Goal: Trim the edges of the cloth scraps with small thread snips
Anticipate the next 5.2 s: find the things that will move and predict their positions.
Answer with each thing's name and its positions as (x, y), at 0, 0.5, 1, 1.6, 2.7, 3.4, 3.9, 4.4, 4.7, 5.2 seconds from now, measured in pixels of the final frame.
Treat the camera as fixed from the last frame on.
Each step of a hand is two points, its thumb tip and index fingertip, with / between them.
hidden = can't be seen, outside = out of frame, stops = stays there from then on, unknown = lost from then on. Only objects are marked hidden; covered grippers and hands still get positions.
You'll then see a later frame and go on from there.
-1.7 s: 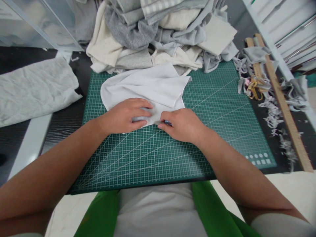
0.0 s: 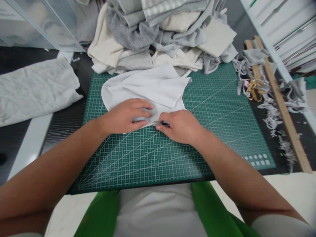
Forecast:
small metal thread snips: (161, 123) (159, 123) (159, 124) (158, 124) (156, 124) (156, 125) (154, 126) (155, 125) (154, 126) (152, 126)
right hand: (158, 125)/(162, 122) (157, 124)/(161, 122) (157, 126)/(161, 122) (156, 126)/(160, 123) (155, 126)/(159, 123) (153, 127)/(156, 122) (153, 127)/(155, 122) (153, 127)/(156, 122) (152, 128)/(156, 123) (152, 127)/(153, 122)

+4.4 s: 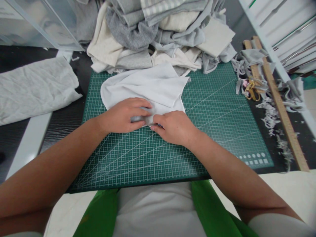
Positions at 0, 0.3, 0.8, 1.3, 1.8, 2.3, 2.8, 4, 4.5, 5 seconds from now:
small metal thread snips: (155, 124) (154, 125) (152, 125) (152, 125) (151, 126) (151, 126) (150, 126) stops
left hand: (146, 122)/(152, 118) (145, 122)/(152, 119) (145, 122)/(152, 118) (144, 122)/(152, 118) (145, 122)/(152, 119) (145, 122)/(152, 118) (143, 122)/(152, 118) (143, 122)/(152, 118) (143, 122)/(152, 118) (140, 123)/(146, 116)

